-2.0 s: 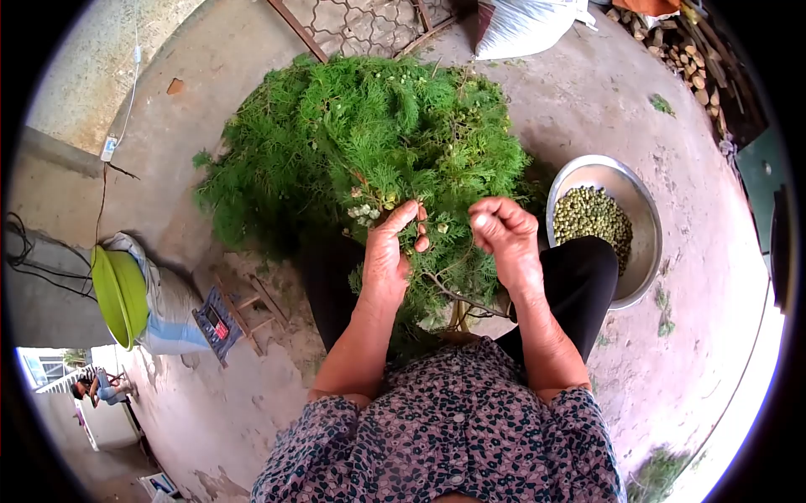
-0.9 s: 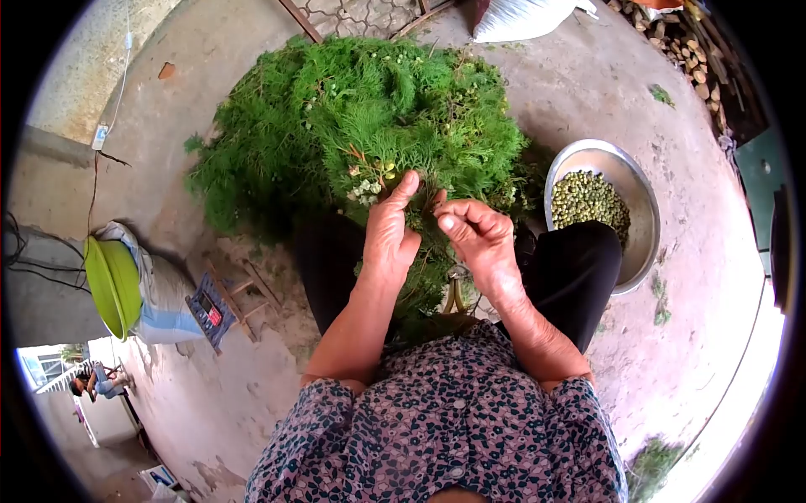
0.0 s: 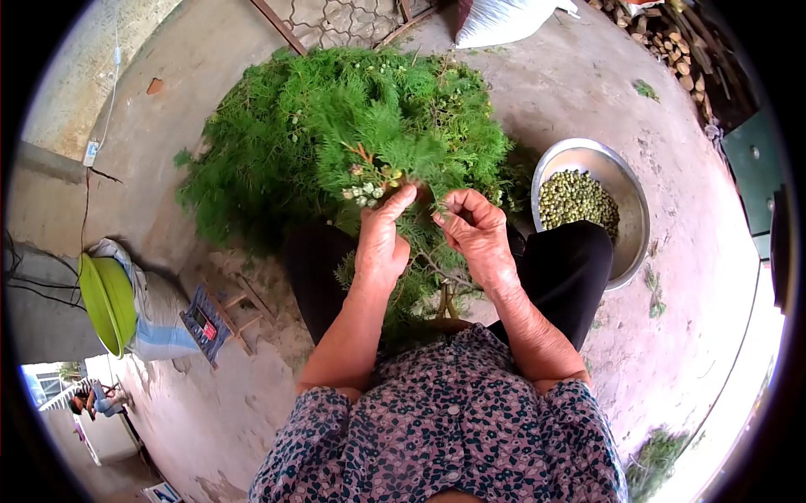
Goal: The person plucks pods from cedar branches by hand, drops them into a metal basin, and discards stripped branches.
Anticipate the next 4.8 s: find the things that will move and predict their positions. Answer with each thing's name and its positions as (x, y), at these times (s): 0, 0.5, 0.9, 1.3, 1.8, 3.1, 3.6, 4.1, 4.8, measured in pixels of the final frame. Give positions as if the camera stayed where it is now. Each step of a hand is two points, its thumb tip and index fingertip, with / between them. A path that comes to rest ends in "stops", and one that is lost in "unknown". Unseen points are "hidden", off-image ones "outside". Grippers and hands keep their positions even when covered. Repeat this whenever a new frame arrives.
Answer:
cedar branch with pods: (405, 201) (408, 199) (414, 197) (418, 195) (415, 195) (433, 207) stops
left hand: (410, 186)/(407, 181) (427, 197)/(420, 186) (425, 199)/(419, 186) (417, 190)/(422, 186) (407, 185)/(408, 188) (437, 205)/(436, 203) (432, 208)/(436, 209) (433, 208)/(438, 206) (438, 209)/(442, 214)
right hand: (438, 216)/(443, 206) (438, 208)/(440, 207) (474, 193)/(469, 197) (451, 192)/(444, 193) (463, 183)/(445, 182) (448, 202)/(449, 208) (466, 198)/(461, 204) (457, 203)/(455, 203) (473, 204)/(472, 201)

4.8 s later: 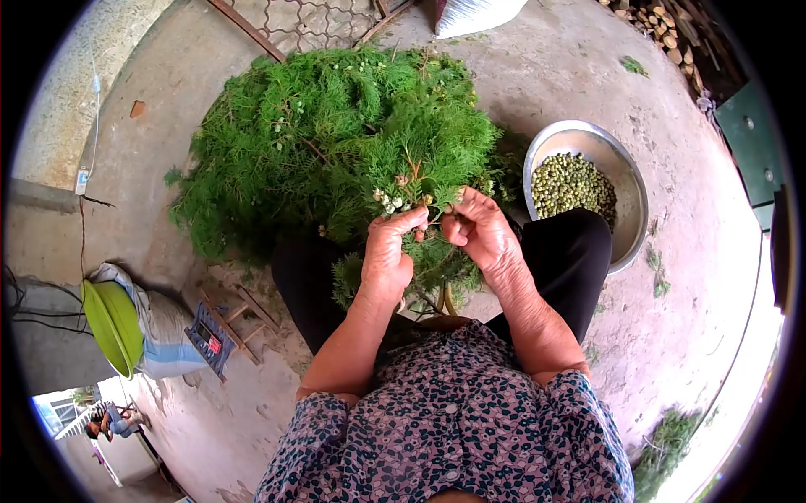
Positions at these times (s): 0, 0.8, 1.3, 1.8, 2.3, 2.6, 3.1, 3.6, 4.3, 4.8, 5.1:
cedar branch with pods: (419, 211) (424, 211) (414, 203) (407, 213) (410, 220) (403, 221) (423, 166) (447, 193) (440, 194) (395, 248) (392, 255)
left hand: (420, 210)/(426, 214) (428, 212)/(430, 215) (391, 191)/(401, 197) (336, 176)/(346, 195) (354, 174)/(359, 189) (325, 171)/(333, 183) (419, 170)/(426, 156) (458, 185)/(463, 176) (472, 187)/(469, 188) (405, 237)/(398, 246) (412, 240)/(403, 247)
right hand: (457, 201)/(456, 198) (434, 202)/(428, 196) (523, 162)/(518, 162) (612, 175)/(602, 164) (458, 201)/(454, 201) (588, 168)/(570, 163) (500, 179)/(492, 170) (465, 186)/(473, 163) (508, 170)/(510, 167) (506, 182)/(507, 178) (451, 199)/(444, 192)

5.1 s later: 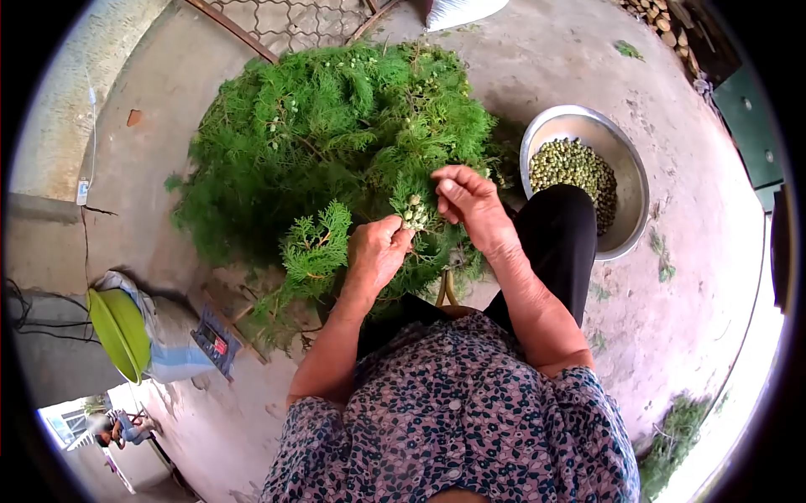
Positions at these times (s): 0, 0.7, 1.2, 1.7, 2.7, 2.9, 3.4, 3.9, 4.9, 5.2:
left hand: (407, 230)/(398, 237) (405, 237)/(396, 244) (406, 237)/(400, 241) (411, 240)/(407, 245) (413, 240)/(406, 246) (406, 233)/(402, 229) (398, 222)/(394, 234) (399, 235)/(392, 234) (402, 237)/(397, 218) (408, 237)/(405, 229)
right hand: (443, 186)/(436, 180) (433, 201)/(427, 198) (407, 242)/(403, 224) (431, 215)/(426, 214) (432, 206)/(429, 208) (441, 199)/(436, 203) (413, 237)/(411, 227) (443, 194)/(436, 195) (427, 206)/(424, 210) (427, 204)/(422, 204)

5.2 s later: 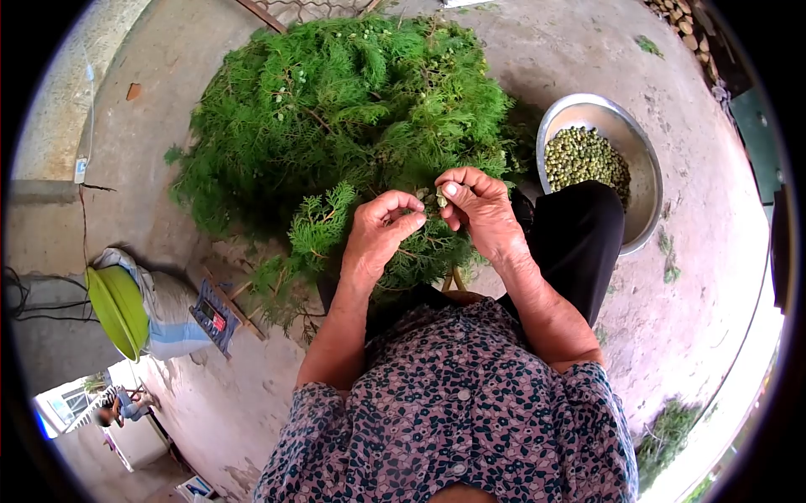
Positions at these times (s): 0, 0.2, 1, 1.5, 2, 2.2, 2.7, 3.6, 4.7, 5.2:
left hand: (423, 219)/(420, 210) (424, 221)/(421, 207) (427, 218)/(412, 192) (416, 214)/(400, 184) (419, 210)/(397, 175) (418, 211)/(398, 178) (423, 209)/(403, 176) (420, 202)/(416, 187) (423, 212)/(421, 193) (398, 201)/(399, 198)
right hand: (446, 185)/(440, 184) (441, 189)/(437, 186) (431, 203)/(428, 194) (441, 199)/(436, 189) (431, 209)/(431, 202) (446, 192)/(440, 191) (428, 204)/(431, 202) (428, 209)/(428, 206) (434, 202)/(430, 198) (477, 173)/(473, 173)

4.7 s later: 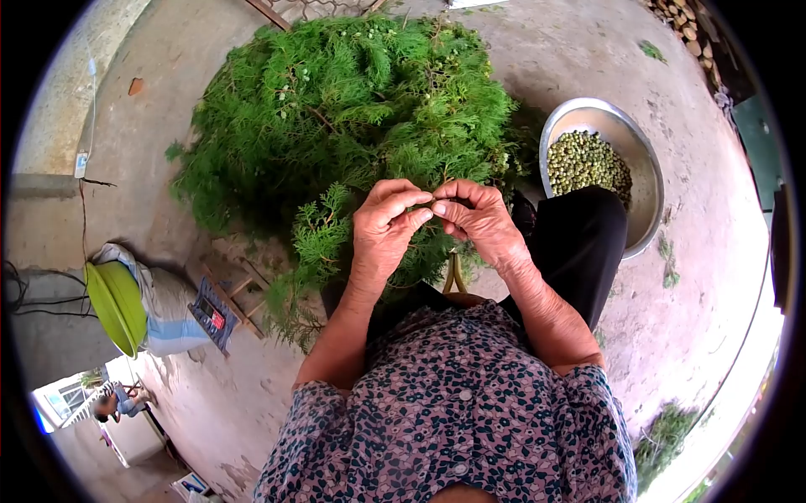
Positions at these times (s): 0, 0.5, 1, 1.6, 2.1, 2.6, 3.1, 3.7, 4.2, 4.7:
cedar branch with pods: (395, 226) (398, 230) (376, 219) (339, 158) (338, 73) (494, 66) (568, 62) (474, 54) (436, 87) (427, 117)
left hand: (428, 213)/(426, 194) (403, 202)/(405, 198) (350, 179)/(358, 174) (261, 85)/(274, 84) outside/(231, 1) (262, 36)/(269, 25) (371, 144)/(374, 143) (447, 166)/(438, 142) (435, 158)/(437, 140) (311, 129)/(298, 117)
right hand: (439, 203)/(435, 200) (482, 175)/(479, 175) (597, 145)/(597, 128) (632, 139)/(629, 121) (360, 243)/(357, 213) (557, 145)/(547, 155) (637, 179)/(623, 186) (531, 202)/(505, 208) (486, 205)/(466, 212) (487, 216)/(473, 235)

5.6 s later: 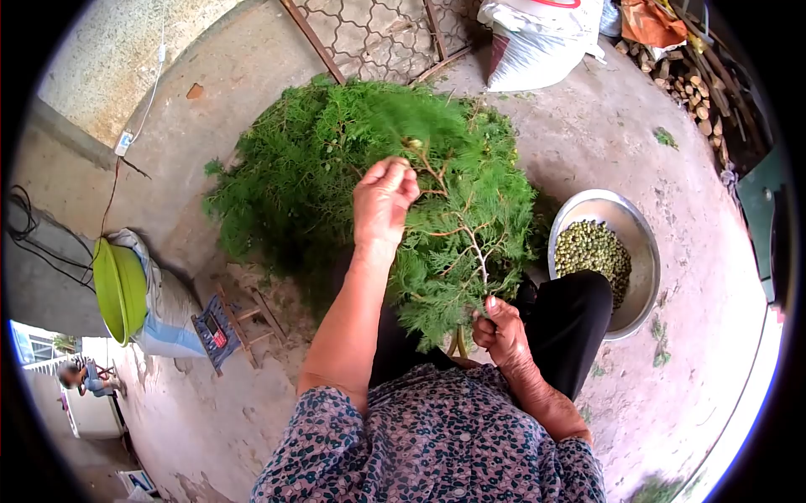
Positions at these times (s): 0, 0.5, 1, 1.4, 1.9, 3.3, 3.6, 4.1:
cedar branch with pods: (453, 214) (448, 210) (438, 221) (436, 228) (512, 194) hidden hidden hidden
left hand: (398, 162)/(403, 160) (408, 157)/(400, 144) (396, 153)/(396, 153) (376, 158)/(375, 164) (358, 177)/(360, 176) (596, 321)/(609, 313) (504, 261)/(511, 254) (397, 238)/(401, 231)
right hand: (492, 299)/(484, 314) (492, 298)/(480, 316) (488, 302)/(491, 323) (498, 299)/(505, 321) (543, 280)/(531, 288) (628, 295)/(609, 286) (668, 295)/(650, 291) (633, 291)/(627, 286)

